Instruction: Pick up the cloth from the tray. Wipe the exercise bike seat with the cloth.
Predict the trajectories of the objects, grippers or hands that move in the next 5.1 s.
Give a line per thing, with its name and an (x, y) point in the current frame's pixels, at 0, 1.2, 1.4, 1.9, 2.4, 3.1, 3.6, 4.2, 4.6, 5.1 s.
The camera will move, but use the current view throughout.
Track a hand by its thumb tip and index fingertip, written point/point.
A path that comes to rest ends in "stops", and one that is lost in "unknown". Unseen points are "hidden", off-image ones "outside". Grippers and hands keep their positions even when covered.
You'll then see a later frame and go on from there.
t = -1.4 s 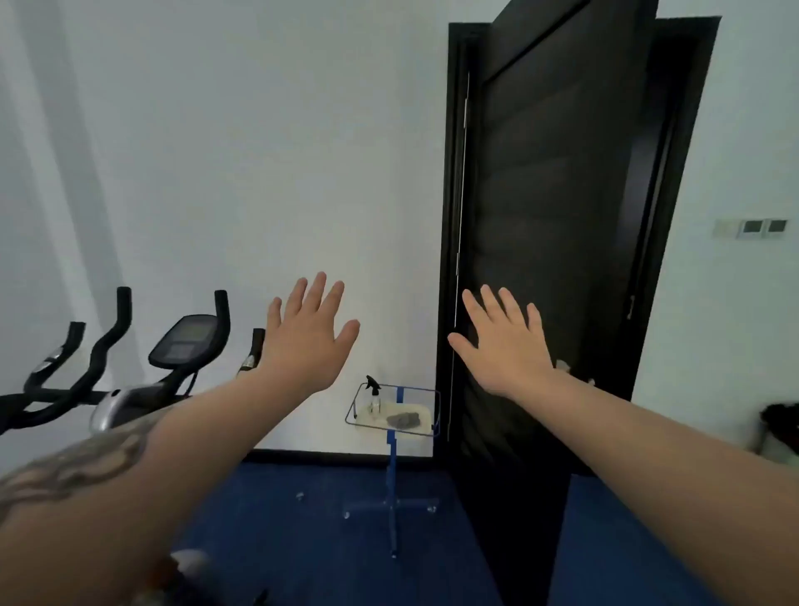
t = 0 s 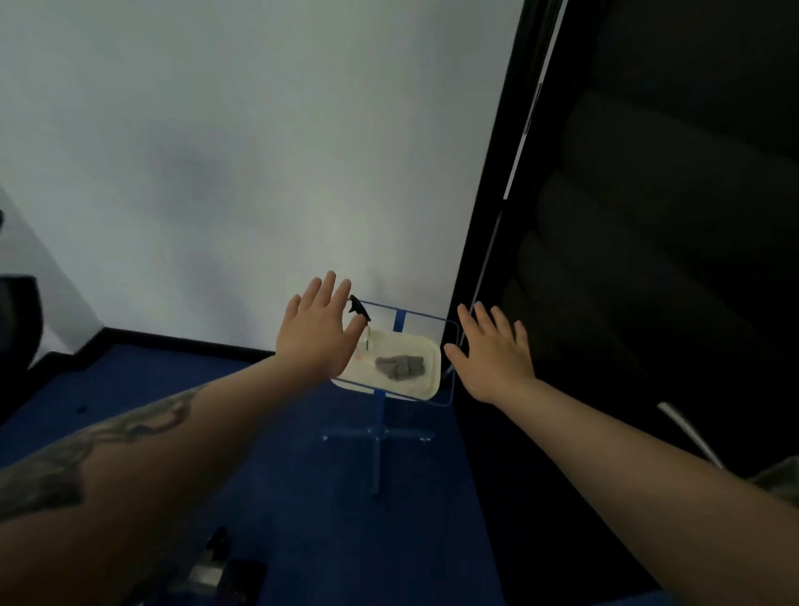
grey cloth: (401, 367) (401, 367) (401, 367) (391, 367) (380, 303) (307, 272) (58, 458) hidden hidden hidden
left hand: (361, 311)/(346, 274) (373, 343)/(365, 335) (370, 358)/(365, 349) (366, 358)/(362, 348) (343, 311)/(338, 294) (260, 307)/(227, 291) outside unknown
right hand: (449, 340)/(463, 301) (407, 351)/(414, 340) (399, 360)/(404, 345) (397, 366)/(399, 363) (385, 310)/(388, 301) (318, 279)/(315, 265) (102, 457)/(74, 437) unknown

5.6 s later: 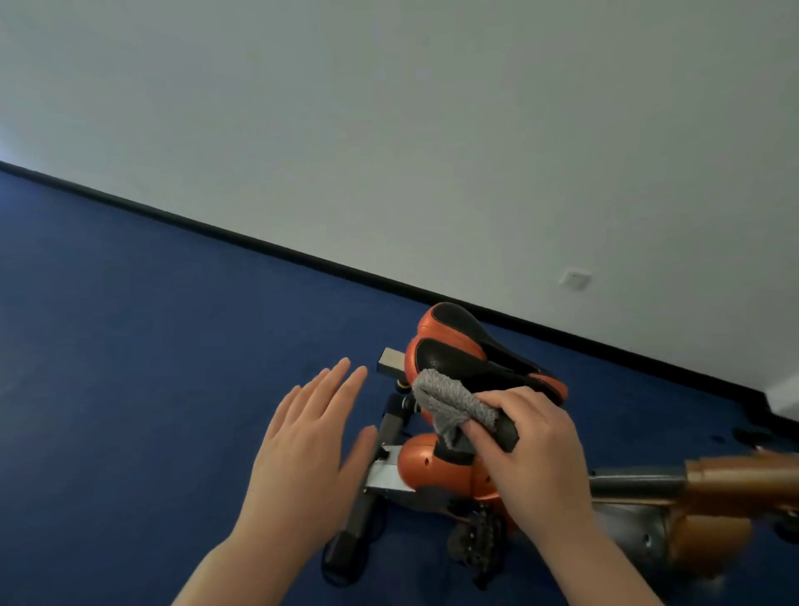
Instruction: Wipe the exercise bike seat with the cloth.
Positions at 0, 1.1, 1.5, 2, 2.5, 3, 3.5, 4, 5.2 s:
grey cloth: (457, 407) (436, 356) (439, 355) (440, 358) (457, 349) (479, 357) (495, 362) (501, 355) (519, 362)
left hand: (373, 427)/(364, 361) (435, 367)/(432, 326) (418, 365)/(428, 327) (410, 364)/(427, 329) (419, 339)/(435, 324) (445, 345)/(456, 330) (458, 354)/(464, 338) (460, 353)/(465, 332) (445, 347)/(446, 312)
right hand: (465, 427)/(471, 407) (447, 366)/(442, 341) (445, 370)/(450, 346) (444, 363)/(454, 346) (421, 361)/(431, 337) (471, 372)/(488, 350) (487, 375)/(500, 354) (501, 369)/(510, 348) (518, 354)/(525, 338)

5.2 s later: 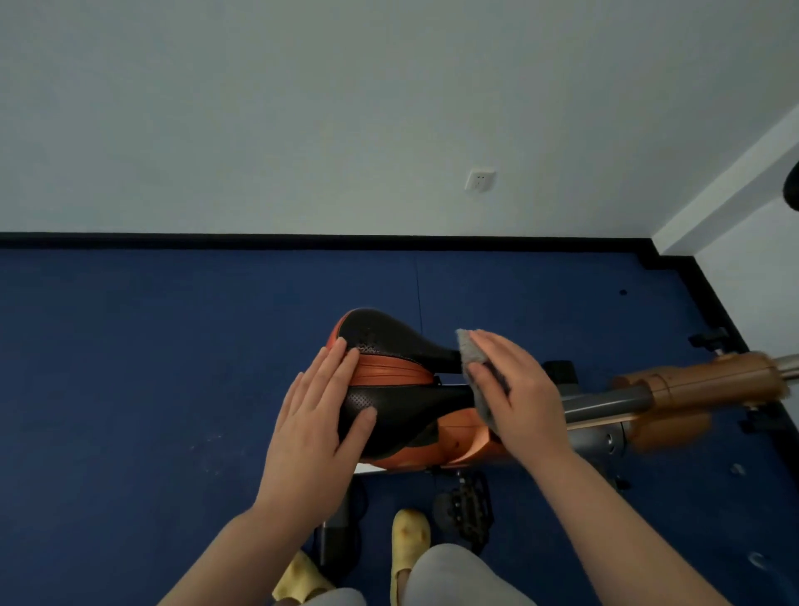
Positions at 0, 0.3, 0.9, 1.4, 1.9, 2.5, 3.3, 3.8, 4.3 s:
grey cloth: (474, 370) (437, 363) (413, 327) (388, 320) (366, 321) (367, 319) (364, 320) (369, 312) (391, 334)
left hand: (373, 408)/(357, 344) (358, 405)/(348, 334) (360, 400)/(337, 328) (361, 401)/(334, 333) (364, 390)/(339, 330) (368, 398)/(332, 342) (366, 417)/(325, 351) (354, 384)/(334, 326) (382, 371)/(367, 318)
right hand: (472, 363)/(471, 330) (437, 368)/(441, 332) (410, 335)/(414, 309) (388, 325)/(376, 294) (363, 315)/(336, 307) (376, 337)/(355, 312) (369, 333)/(358, 307) (359, 342)/(356, 312) (386, 376)/(380, 339)

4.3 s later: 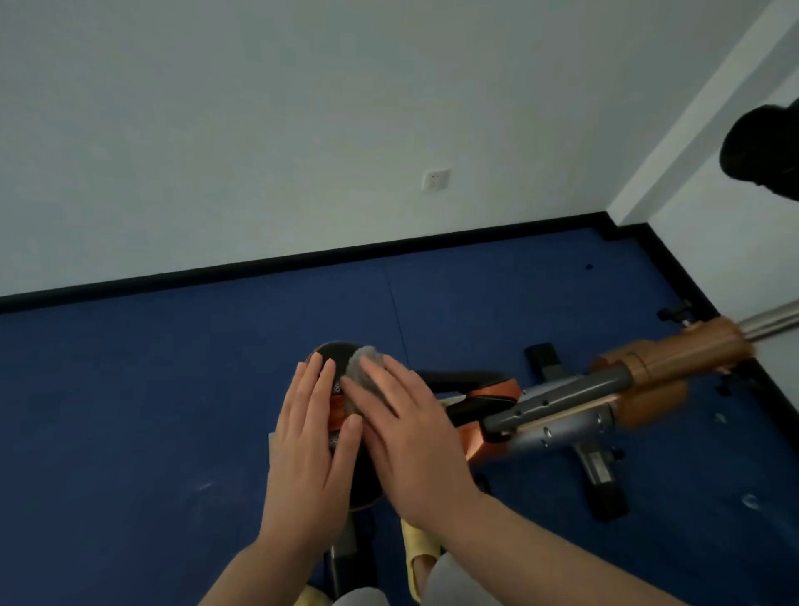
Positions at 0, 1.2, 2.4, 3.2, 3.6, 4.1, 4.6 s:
grey cloth: (361, 369) (396, 373) (378, 405) (378, 428) (486, 377) (414, 441) (399, 458)
left hand: (355, 415)/(332, 357) (353, 417)/(339, 364) (315, 444)/(322, 392) (319, 434)/(334, 390) (389, 395)/(407, 355) (376, 392)/(400, 367) (376, 393)/(399, 366)
right hand: (362, 415)/(350, 375) (396, 396)/(390, 361) (381, 441)/(373, 394) (367, 462)/(370, 412) (475, 395)/(493, 359) (400, 454)/(453, 421) (383, 458)/(437, 435)

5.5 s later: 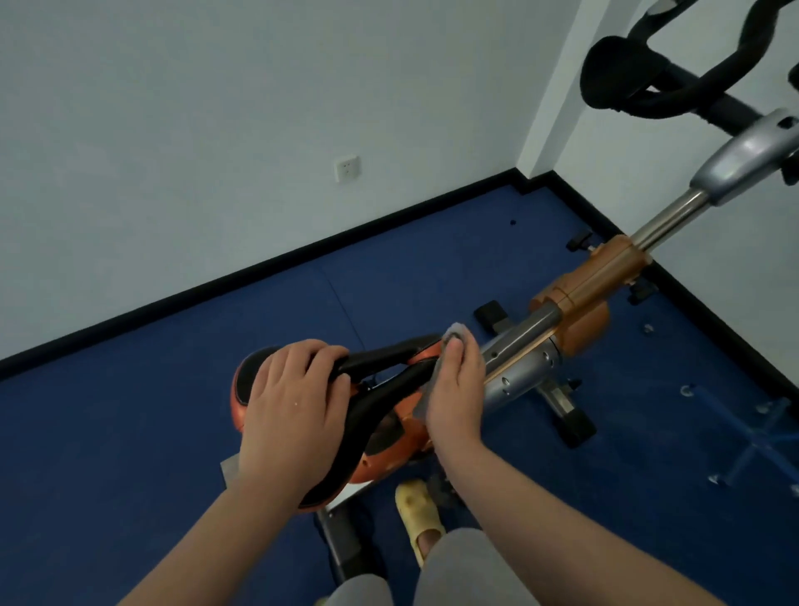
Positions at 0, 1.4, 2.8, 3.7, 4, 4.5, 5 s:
grey cloth: (439, 362) (311, 358) (391, 344) (378, 417) (341, 454) (331, 478) (288, 487)
left hand: (341, 373)/(344, 356) (283, 421)/(252, 381) (307, 385)/(337, 355) (320, 380)/(347, 355) (322, 385)/(348, 355) (312, 384)/(355, 365) (307, 384)/(350, 369)
right hand: (457, 339)/(455, 323) (254, 339)/(252, 359) (377, 341)/(382, 340) (378, 403)/(386, 386) (343, 441)/(373, 412) (352, 476)/(368, 456) (301, 487)/(348, 491)

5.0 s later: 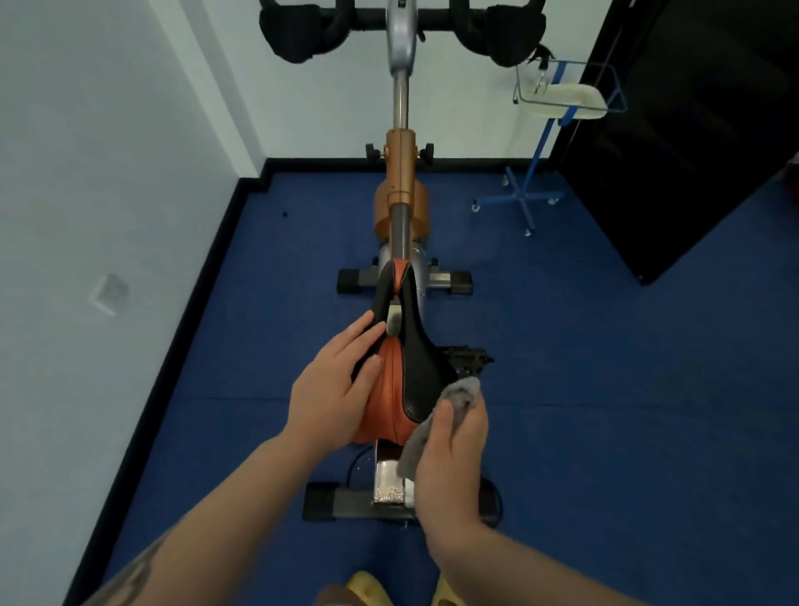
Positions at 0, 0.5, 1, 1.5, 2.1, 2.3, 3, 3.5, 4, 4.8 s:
grey cloth: (443, 412) (460, 385) (387, 422) (366, 411) (387, 412) (455, 403) (368, 421) (370, 410) (422, 393) (510, 422)
left hand: (378, 354)/(387, 317) (382, 366)/(399, 328) (397, 349)/(432, 331) (395, 342)/(432, 330) (395, 344)/(432, 331) (395, 344)/(431, 331) (393, 343)/(430, 331) (393, 344)/(430, 331) (396, 346)/(430, 329) (422, 407)/(432, 363)
right hand: (452, 394)/(468, 369) (471, 376)/(465, 366) (370, 410)/(431, 439) (366, 406)/(421, 448) (386, 404)/(442, 442) (467, 399)/(514, 425) (362, 403)/(414, 444) (360, 394)/(423, 429) (427, 381)/(462, 353) (499, 415)/(497, 362)

